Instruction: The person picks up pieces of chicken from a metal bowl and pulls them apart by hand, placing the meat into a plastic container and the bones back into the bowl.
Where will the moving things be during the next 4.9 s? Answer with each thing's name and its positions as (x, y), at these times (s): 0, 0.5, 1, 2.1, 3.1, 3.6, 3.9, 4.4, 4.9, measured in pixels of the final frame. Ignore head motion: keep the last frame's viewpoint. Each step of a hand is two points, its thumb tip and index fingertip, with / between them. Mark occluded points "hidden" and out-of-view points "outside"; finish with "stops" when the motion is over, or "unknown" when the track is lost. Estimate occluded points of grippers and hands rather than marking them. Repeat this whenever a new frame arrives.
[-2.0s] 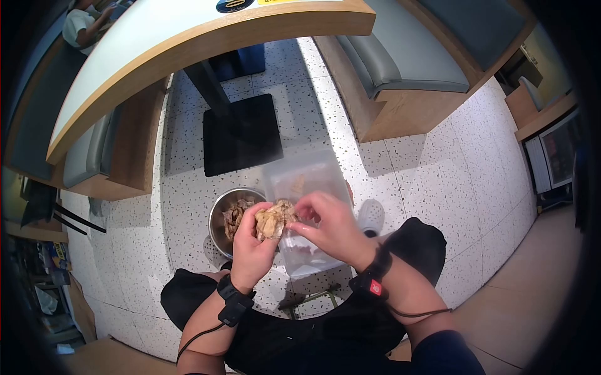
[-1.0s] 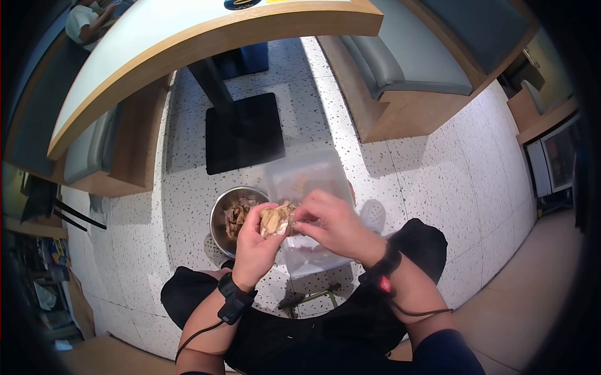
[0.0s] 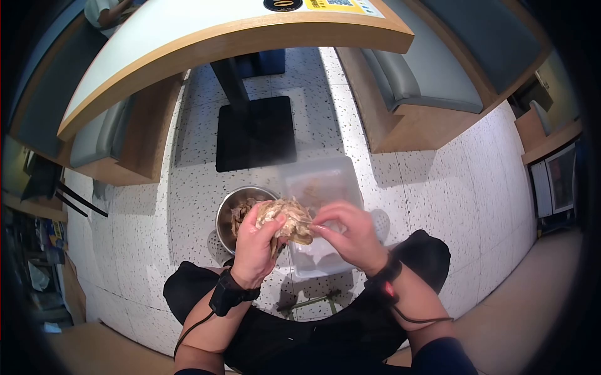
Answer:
cooked chicken piece with yellow skin: (286, 220) (285, 219) (262, 206) (206, 215) (294, 219) (292, 222) (289, 221) (284, 218) (295, 228)
left hand: (282, 216)/(280, 202) (293, 222)/(282, 205) (264, 209)/(254, 195) (203, 218)/(197, 199) (295, 223)/(292, 202) (293, 225)/(290, 204) (294, 226)/(289, 205) (290, 229)/(280, 204) (296, 234)/(291, 212)
right hand: (316, 229)/(318, 221) (314, 220)/(315, 212) (323, 218)/(326, 213) (257, 208)/(259, 194) (315, 218)/(312, 204) (314, 226)/(309, 215) (312, 227)/(308, 217) (309, 223)/(311, 212) (315, 218)/(313, 210)

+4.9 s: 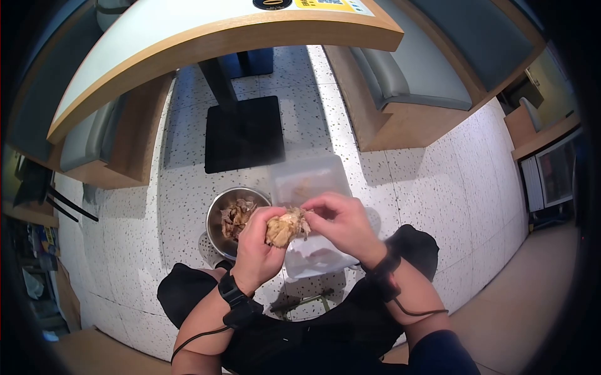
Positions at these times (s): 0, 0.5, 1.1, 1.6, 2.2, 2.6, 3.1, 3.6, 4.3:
cooked chicken piece with yellow skin: (285, 227) (284, 229) (284, 230) (293, 225) (276, 229) (277, 235) (277, 235) (278, 238) (288, 239)
left hand: (287, 233)/(281, 211) (288, 234)/(284, 214) (286, 233)/(279, 213) (290, 250)/(280, 205) (292, 254)/(277, 215) (292, 254)/(277, 226) (294, 260)/(282, 222) (291, 265)/(284, 225) (292, 253)/(302, 250)
right hand: (305, 217)/(304, 208) (304, 223)/(305, 209) (302, 223)/(306, 216) (314, 227)/(316, 216) (299, 241)/(300, 231) (299, 240)/(300, 230) (300, 245)/(301, 240) (298, 247)/(299, 244) (303, 233)/(303, 226)

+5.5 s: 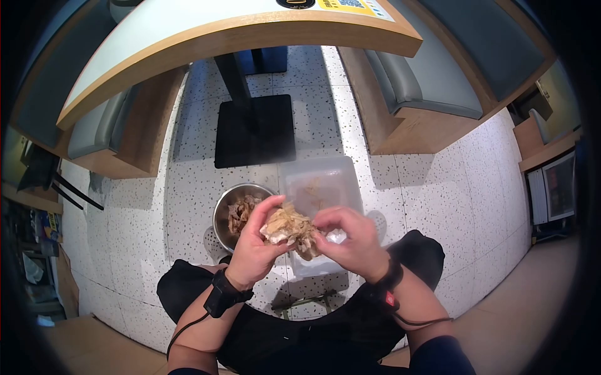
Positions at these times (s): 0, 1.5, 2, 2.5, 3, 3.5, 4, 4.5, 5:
cooked chicken piece with yellow skin: (290, 230) (298, 236) (291, 238) (290, 233) (301, 236) (293, 243) (291, 246) (298, 251) (294, 241)
left hand: (296, 245)/(285, 213) (300, 242)/(297, 231) (297, 246)/(298, 212) (298, 257)/(299, 222) (297, 247)/(306, 241) (299, 252)/(300, 215) (300, 266)/(293, 236) (303, 265)/(298, 236) (304, 259)/(297, 233)
right hand: (312, 237)/(318, 224) (315, 222)/(312, 223) (310, 244)/(312, 232) (313, 248)/(315, 243) (320, 234)/(321, 229) (315, 248)/(315, 238) (312, 254)/(313, 240) (311, 255)/(314, 240) (311, 246)/(316, 234)

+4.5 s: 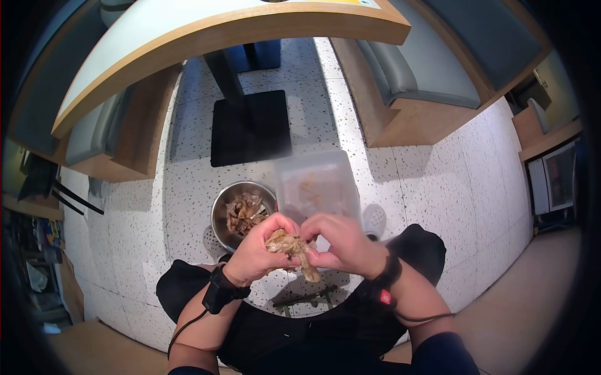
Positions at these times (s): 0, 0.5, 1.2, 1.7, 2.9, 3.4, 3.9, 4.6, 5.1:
cooked chicken piece with yellow skin: (291, 248) (286, 239) (289, 227) (290, 218) (293, 213) (287, 214) (290, 209) (274, 198) (293, 243)
left hand: (297, 262)/(291, 233) (298, 256)/(290, 230) (306, 234)/(296, 221) (304, 222)/(289, 212) (304, 216)/(287, 210) (296, 222)/(291, 205) (298, 211)/(291, 201) (280, 195)/(269, 187) (302, 227)/(306, 226)
right hand: (304, 252)/(306, 238) (304, 244)/(309, 231) (304, 226)/(313, 219) (302, 213)/(312, 210) (304, 208)/(314, 205) (304, 208)/(304, 201) (306, 209)/(309, 202) (332, 182)/(334, 180) (318, 202)/(308, 190)

